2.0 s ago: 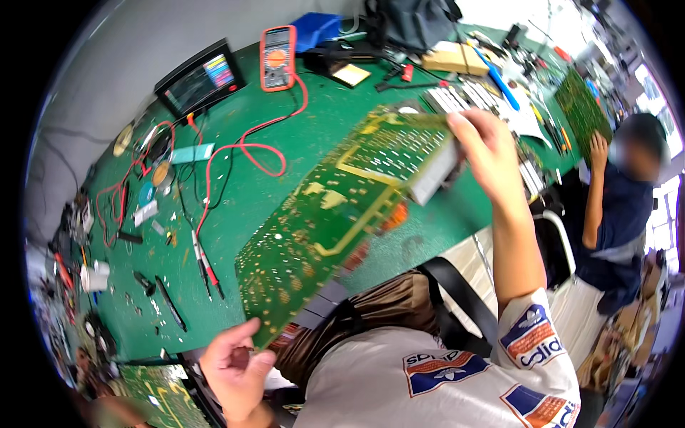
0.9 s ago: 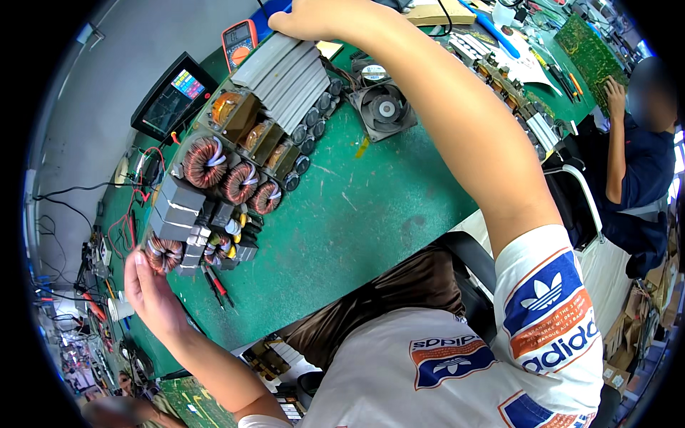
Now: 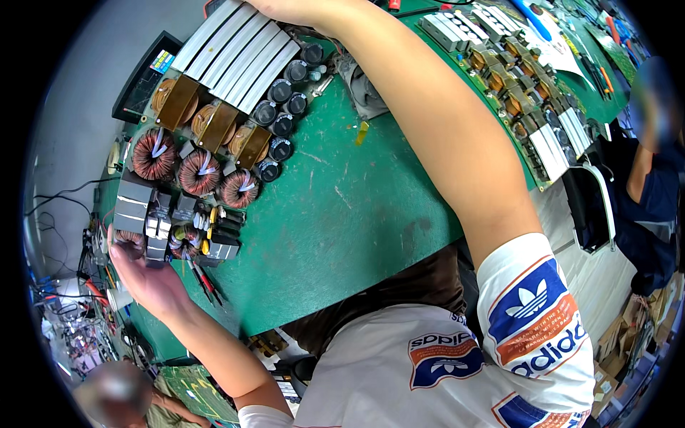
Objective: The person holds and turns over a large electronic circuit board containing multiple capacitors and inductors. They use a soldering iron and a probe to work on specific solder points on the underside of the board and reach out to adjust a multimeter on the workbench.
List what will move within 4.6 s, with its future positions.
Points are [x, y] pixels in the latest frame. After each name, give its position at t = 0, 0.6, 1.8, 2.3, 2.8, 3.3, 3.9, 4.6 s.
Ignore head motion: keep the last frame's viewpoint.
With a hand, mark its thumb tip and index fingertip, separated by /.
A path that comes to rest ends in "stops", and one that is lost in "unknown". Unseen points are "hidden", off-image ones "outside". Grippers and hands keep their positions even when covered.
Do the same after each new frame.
large power supply circuit board: [212, 144] [212, 146] [213, 160] [212, 177] [222, 176] [248, 181] [301, 221] [319, 202]
black cooling fan: [364, 88] [364, 88] [356, 35] [312, 38] stops
left hand: [111, 251]/[116, 222] [118, 249]/[128, 229] [111, 275]/[127, 253] [123, 263]/[143, 254] [136, 251]/[154, 246] [145, 248]/[165, 251] [200, 270]/[213, 260] [196, 255]/[212, 241]
right hand: outside/[246, 4] [241, 18]/outside [364, 43]/outside [349, 103]/[360, 82] [335, 86]/[341, 80] [396, 84]/[405, 81] [449, 149]/[459, 148] [471, 164]/[473, 138]

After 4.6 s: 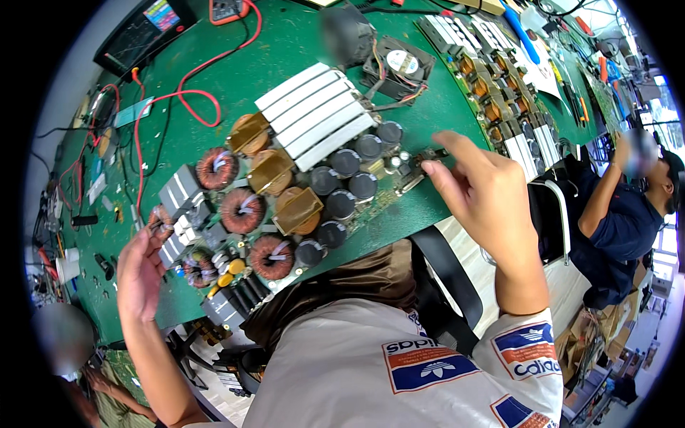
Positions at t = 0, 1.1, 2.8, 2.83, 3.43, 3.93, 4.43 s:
large power supply circuit board: [273, 190] [300, 176] [269, 200] [266, 201] [250, 205] [265, 180] [265, 180]
left hand: [139, 233]/[157, 219] [146, 309]/[125, 269] [190, 303]/[164, 287] [189, 303]/[164, 286] [191, 293]/[168, 273] [155, 238]/[145, 231] [148, 232]/[142, 226]
right hand: [437, 169]/[444, 143] [448, 194]/[453, 168] [412, 236]/[423, 199] [410, 236]/[421, 200] [402, 232]/[411, 199] [436, 231]/[437, 180] [559, 185]/[571, 155]

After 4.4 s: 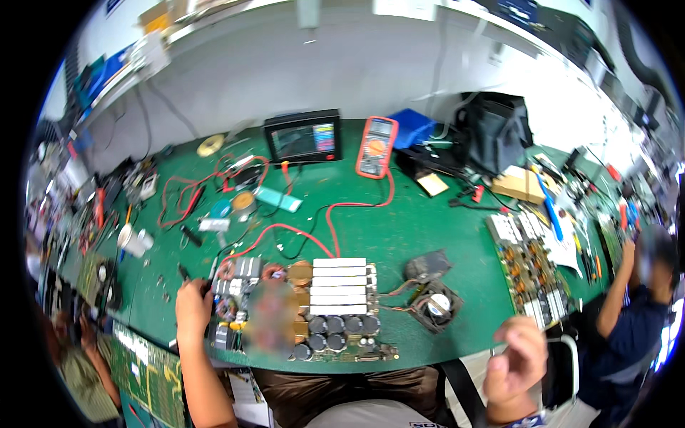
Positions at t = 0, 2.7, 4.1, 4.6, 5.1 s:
red and grey multimeter probe: hidden [210, 224] [448, 329] [406, 318] [405, 317]
black and grey multimeter probe: hidden [204, 224] [220, 331] [315, 372] [325, 367]
left hand: [208, 293]/[206, 287] [212, 237]/[204, 248] [221, 329]/[226, 317] [331, 377]/[328, 361] [345, 372]/[334, 360]
right hand: [491, 353]/[506, 328] [530, 53]/[521, 29] [452, 334]/[456, 313] [399, 319]/[398, 321] [407, 312]/[400, 317]

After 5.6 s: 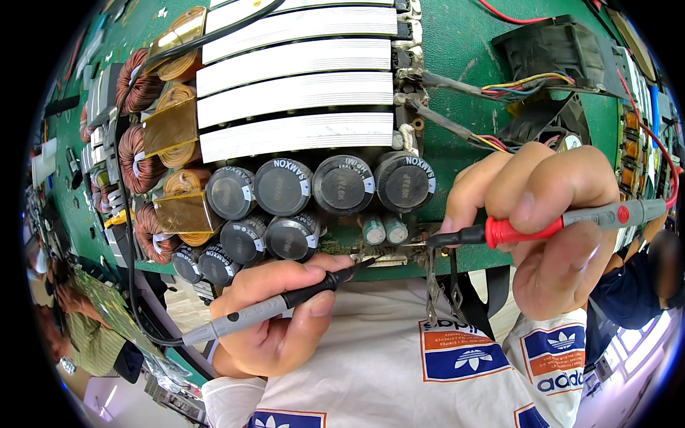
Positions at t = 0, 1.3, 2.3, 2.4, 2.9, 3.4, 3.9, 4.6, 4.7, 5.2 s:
red and grey multimeter probe: [541, 226] [540, 231] [545, 228] [546, 231] [546, 231] [545, 235] [546, 229] [548, 235] stops
black and grey multimeter probe: [278, 304] [290, 315] [292, 315] [292, 315] [301, 328] [298, 330] [295, 327] [304, 330] [308, 332] [311, 338]
left hand: [321, 300]/[297, 267] [341, 297]/[324, 276] [343, 299]/[326, 273] [345, 301]/[327, 275] [353, 299]/[338, 282] [352, 301]/[332, 283] [348, 307]/[325, 284] [355, 301]/[340, 285] [356, 302]/[342, 286] [356, 305]/[342, 293]
right hand: [593, 256]/[517, 200] [602, 253]/[521, 201] [618, 252]/[531, 191] [615, 257]/[531, 191] [611, 257]/[527, 190] [618, 260]/[531, 188] [613, 251]/[527, 184] [614, 262]/[528, 190] [612, 261]/[526, 189] [610, 264]/[518, 188]

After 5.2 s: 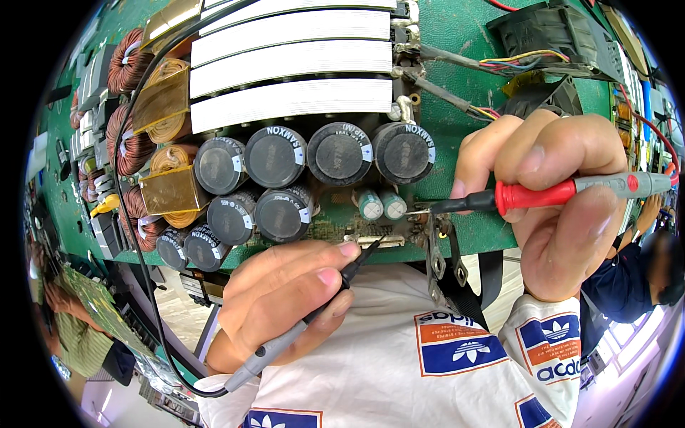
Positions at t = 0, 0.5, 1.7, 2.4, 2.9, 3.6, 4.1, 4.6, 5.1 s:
red and grey multimeter probe: [550, 194] [546, 195] [550, 199] [551, 204] [552, 205] [552, 204] [553, 203] [550, 203] [556, 209]
black and grey multimeter probe: [302, 323] [287, 315] [280, 316] [275, 312] [272, 316] [270, 320] [268, 312] [259, 315] [271, 318]
left hand: [349, 289]/[334, 271] [347, 287]/[325, 263] [341, 291]/[312, 266] [338, 291]/[308, 267] [338, 289]/[302, 268] [329, 291]/[290, 271] [336, 303]/[289, 263] [320, 312]/[275, 268] [323, 289]/[287, 264]
right hand: [617, 211]/[515, 149] [621, 207]/[518, 154] [614, 238]/[524, 173] [624, 241]/[539, 173] [624, 247]/[537, 176] [623, 260]/[537, 176] [628, 240]/[537, 172] [620, 238]/[526, 176] [617, 239]/[531, 178]

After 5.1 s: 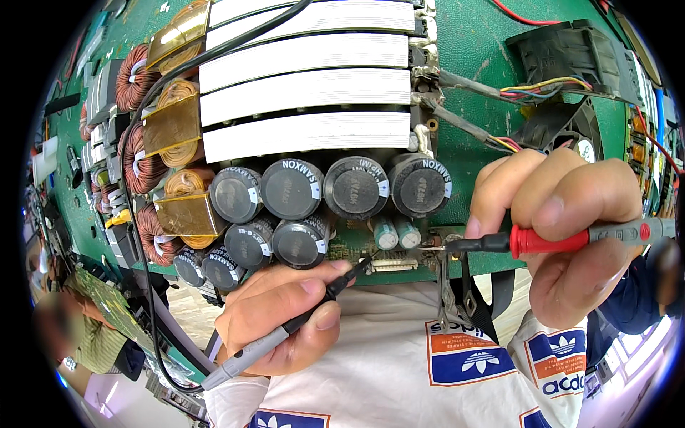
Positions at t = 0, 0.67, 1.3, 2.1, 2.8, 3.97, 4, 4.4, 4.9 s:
black and grey multimeter probe: [287, 328] [279, 323] [279, 324] [282, 323] [279, 340] [293, 334] [293, 335] [278, 347] [284, 339]
left hand: [338, 301]/[303, 278] [332, 303]/[304, 275] [331, 303]/[305, 279] [331, 302]/[308, 271] [326, 332]/[292, 297] [338, 304]/[307, 291] [338, 304]/[307, 290] [315, 321]/[278, 318] [319, 317]/[287, 317]
right hand: [621, 273]/[544, 206] [621, 271]/[549, 207] [615, 272]/[544, 212] [620, 277]/[548, 214] [619, 264]/[541, 207] [623, 275]/[547, 202] [621, 275]/[547, 203] [629, 260]/[559, 200] [627, 255]/[561, 196]

